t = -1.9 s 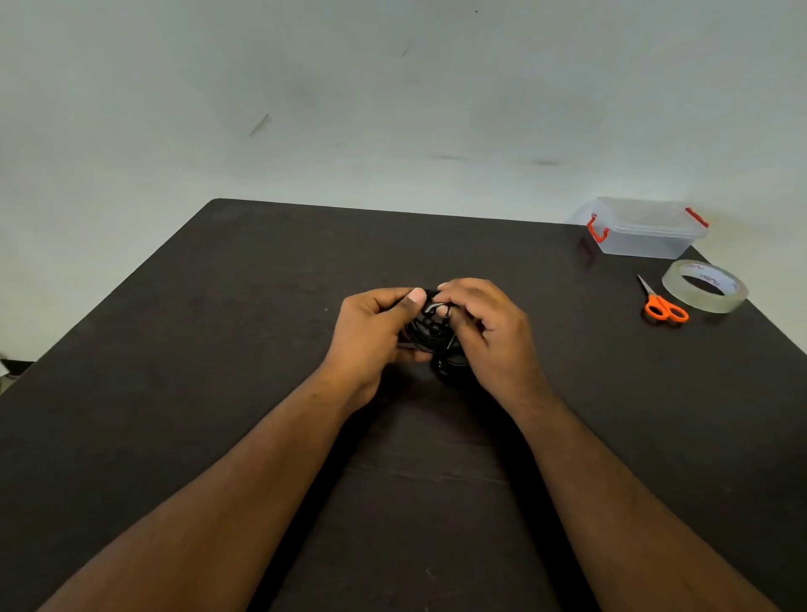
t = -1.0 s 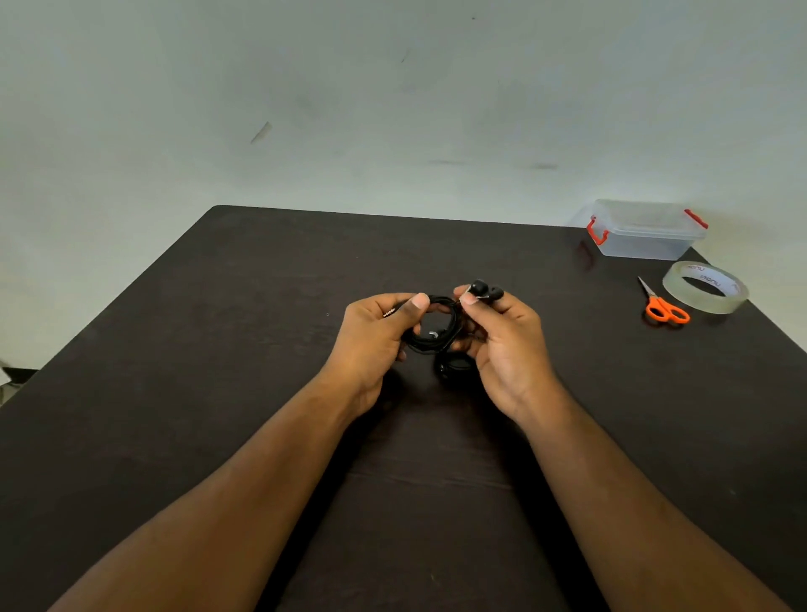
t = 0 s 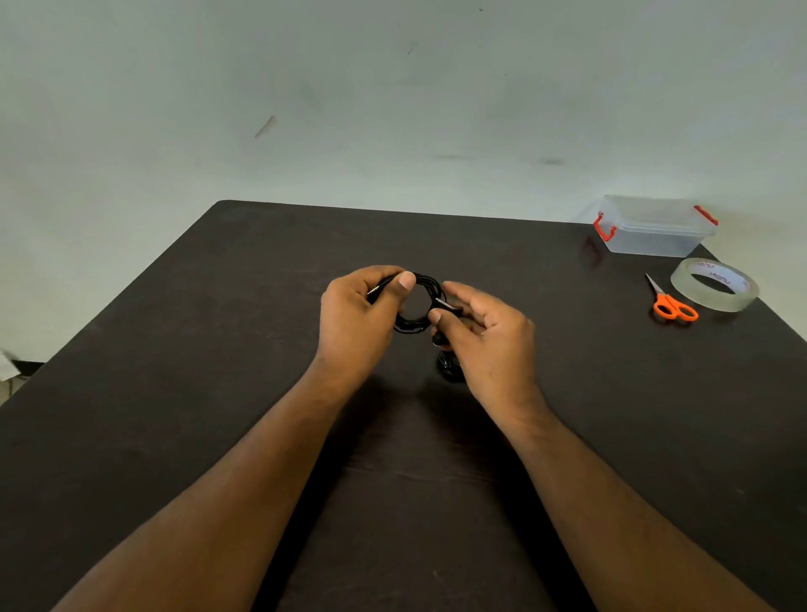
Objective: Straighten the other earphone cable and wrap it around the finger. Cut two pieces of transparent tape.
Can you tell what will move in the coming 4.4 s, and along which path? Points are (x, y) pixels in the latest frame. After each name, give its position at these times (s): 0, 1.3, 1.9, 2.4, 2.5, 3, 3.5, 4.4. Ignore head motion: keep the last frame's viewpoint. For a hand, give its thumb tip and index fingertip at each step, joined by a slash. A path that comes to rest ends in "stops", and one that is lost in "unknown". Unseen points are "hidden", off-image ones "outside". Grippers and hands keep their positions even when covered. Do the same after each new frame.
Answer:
black coiled earphones with straight plug: (415, 303) (378, 329) (370, 335) stops
orange-handled scissors: (668, 303) (668, 303) (668, 303) (668, 303) (668, 303) (679, 306) (671, 313) (538, 440)
roll of transparent tape: (714, 284) (714, 284) (714, 284) (714, 284) (714, 284) (714, 284) (716, 287) (520, 339)
left hand: (408, 271)/(414, 274) (365, 317)/(359, 315) (365, 296)/(362, 290) (565, 298)/(562, 270) (617, 302)/(610, 274) (682, 323)/(681, 293) (690, 322)/(667, 320) (505, 372)/(473, 311)
right hand: (433, 313)/(441, 282) (385, 321)/(378, 327) (393, 305)/(395, 318) (590, 303)/(579, 308) (634, 311)/(624, 317) (742, 313)/(753, 277) (722, 308)/(725, 294) (532, 374)/(544, 352)

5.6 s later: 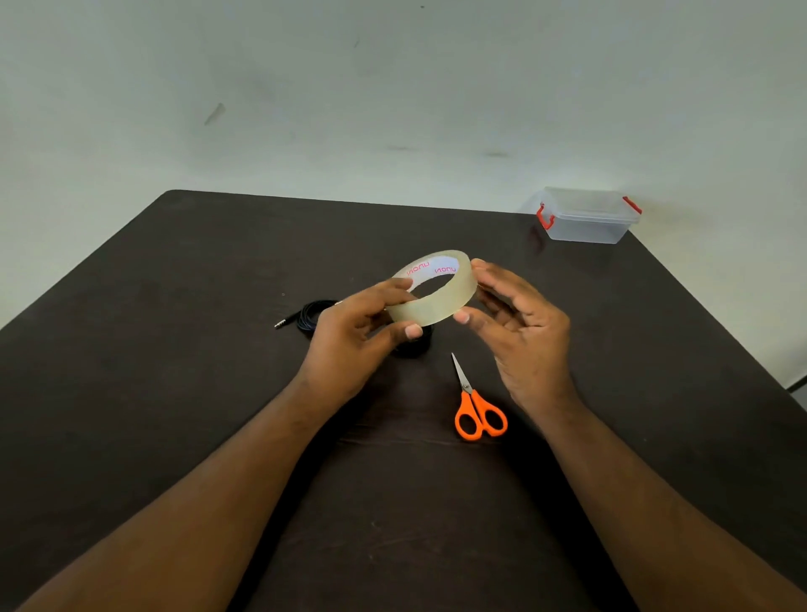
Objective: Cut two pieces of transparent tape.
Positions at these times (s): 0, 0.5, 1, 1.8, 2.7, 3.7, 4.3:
roll of transparent tape: (431, 288) (419, 278) (426, 265) (495, 262) (487, 287) (507, 291) (521, 270)
left hand: (422, 328)/(416, 295) (417, 325)/(409, 299) (420, 308)/(419, 292) (472, 264)/(471, 235) (455, 288)/(454, 277) (430, 280)/(447, 272) (509, 306)/(485, 260)
right hand: (455, 316)/(475, 267) (452, 300)/(466, 269) (453, 288)/(456, 275) (486, 277)/(490, 261) (480, 316)/(450, 304) (511, 307)/(504, 293) (516, 297)/(517, 279)

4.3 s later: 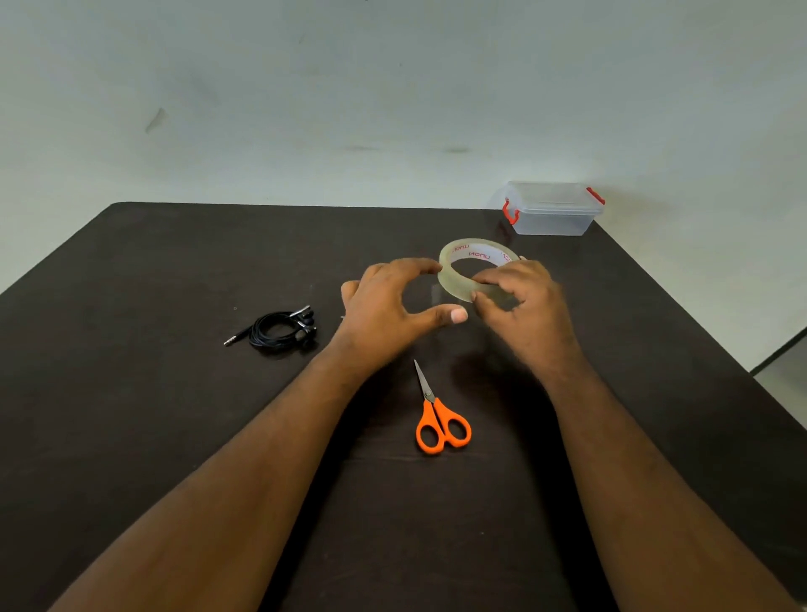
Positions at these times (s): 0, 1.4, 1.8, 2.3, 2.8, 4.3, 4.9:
orange-handled scissors: (436, 413) (436, 413) (436, 413) (433, 412) (458, 374) (439, 301) (404, 306)
roll of transparent tape: (479, 269) (475, 279) (467, 288) (454, 291) stops
left hand: (467, 308)/(442, 260) (335, 280)/(336, 274) (334, 286)/(328, 278) (346, 277)/(338, 288) (347, 284)/(344, 294) (352, 277)/(354, 281) (349, 275)/(354, 277)
right hand: (478, 296)/(478, 278) (495, 306)/(488, 289) (494, 310)/(483, 290) (419, 424)/(460, 419) (474, 380)/(483, 377) (449, 278)/(425, 344) (394, 285)/(399, 349)

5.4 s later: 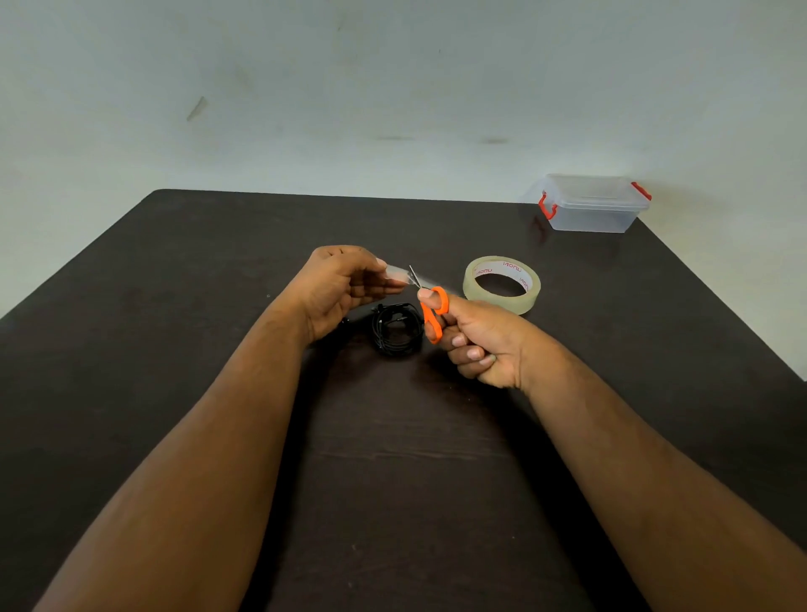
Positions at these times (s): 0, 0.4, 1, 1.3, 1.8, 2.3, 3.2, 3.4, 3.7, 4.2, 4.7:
black coiled earphones: (397, 328) (397, 328) (397, 328) (397, 328) (397, 328) (397, 328) (397, 328) (397, 328) (398, 330) (393, 320) (365, 269)
orange-handled scissors: (430, 304) (427, 310) (511, 313) (496, 337) (491, 345) (462, 346) stops
piece of transparent tape: (398, 274) (394, 272) (362, 237) (387, 249) (408, 258) (407, 265) (415, 279) (433, 273) (424, 276) (425, 265) (415, 266)
left hand: (383, 269)/(388, 272) (381, 268)/(387, 273) (345, 234)/(358, 241) (375, 249)/(390, 259) (384, 264)/(401, 266) (399, 261)/(407, 271) (404, 273)/(392, 281) (382, 299)/(372, 296) (379, 349)/(400, 320) (386, 341)/(388, 335) (356, 263)/(365, 268)
right hand: (418, 290)/(433, 335) (411, 308)/(432, 339) (514, 331)/(533, 331) (503, 352)/(516, 343) (503, 360)/(510, 365) (486, 296)/(486, 297) (427, 284)/(428, 281) (444, 275)/(445, 275) (433, 277)/(434, 275) (436, 270)/(432, 263) (427, 270)/(422, 265)

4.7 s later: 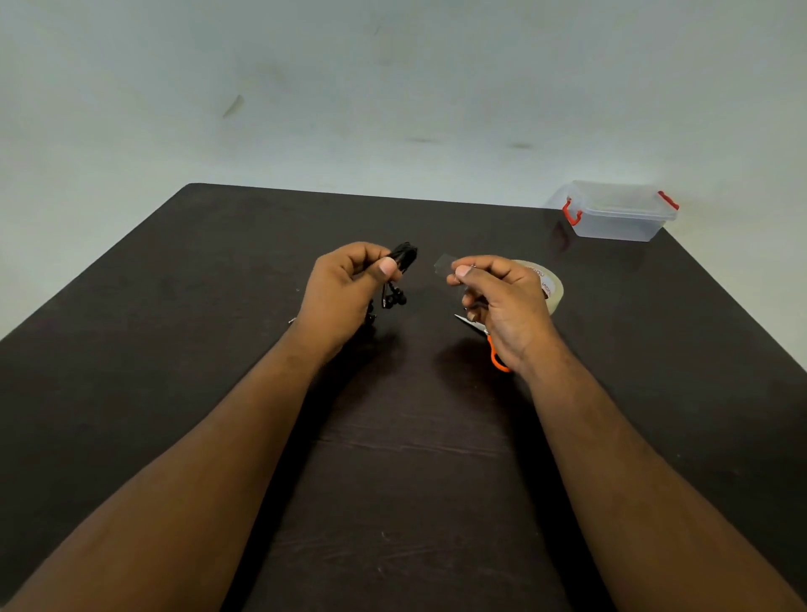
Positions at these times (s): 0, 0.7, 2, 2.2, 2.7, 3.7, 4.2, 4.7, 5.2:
black coiled earphones: (397, 268) (412, 278) (414, 283) (412, 283) (399, 296) (397, 291) (415, 316) (419, 302) (413, 296)
piece of transparent tape: (446, 266) (419, 275) (425, 286) (427, 290) (425, 278) (422, 254) (431, 280) (436, 266) (427, 256)
left hand: (389, 261)/(397, 266) (404, 265)/(405, 250) (408, 272)/(411, 258) (408, 270)/(405, 256) (400, 275)/(403, 262) (391, 271)/(394, 257) (414, 300)/(419, 286) (421, 292)/(435, 236) (397, 276)/(409, 256)
right hand: (458, 271)/(453, 266) (427, 279)/(422, 281) (418, 274)/(411, 276) (418, 272)/(412, 274) (413, 278)/(447, 283) (464, 251)/(470, 239) (430, 284)/(431, 274) (429, 274)/(435, 263) (424, 285)/(456, 252)

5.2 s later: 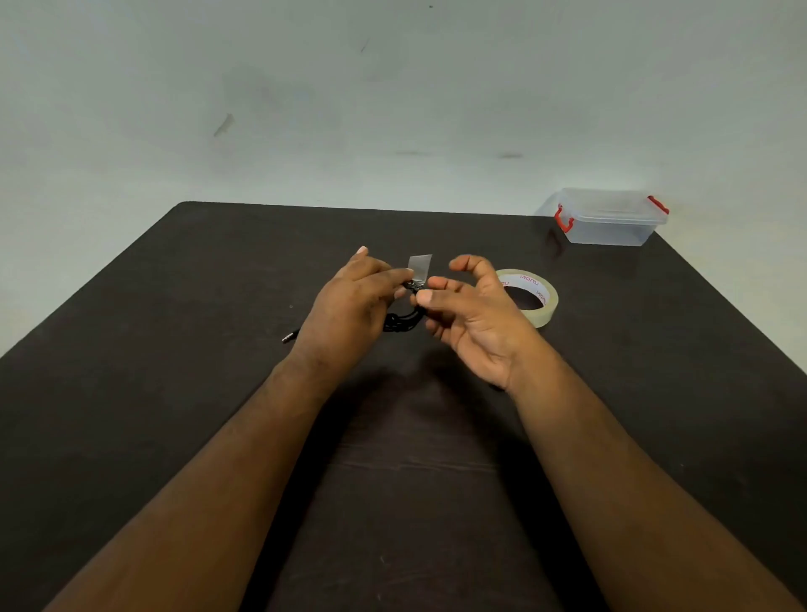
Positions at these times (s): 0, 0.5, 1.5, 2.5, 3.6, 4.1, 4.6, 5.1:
black coiled earphones: (406, 310) (413, 318) (397, 313) (396, 324) (402, 313) (403, 307) (410, 309) (418, 332)
piece of transparent tape: (419, 269) (414, 294) (404, 283) (408, 299) (412, 287) (409, 295) (416, 314) (423, 350)
left hand: (389, 290)/(402, 270) (400, 301)/(413, 296) (396, 285)/(409, 295) (400, 301)/(411, 294) (402, 292)/(409, 283) (394, 292)/(402, 281) (411, 323)/(411, 314) (413, 306)/(417, 297)
right hand: (417, 298)/(448, 264) (433, 295)/(432, 260) (424, 286)/(419, 266) (421, 289)/(420, 294) (423, 285)/(422, 269) (413, 297)/(412, 279) (425, 322)/(425, 314) (506, 289)/(503, 283)

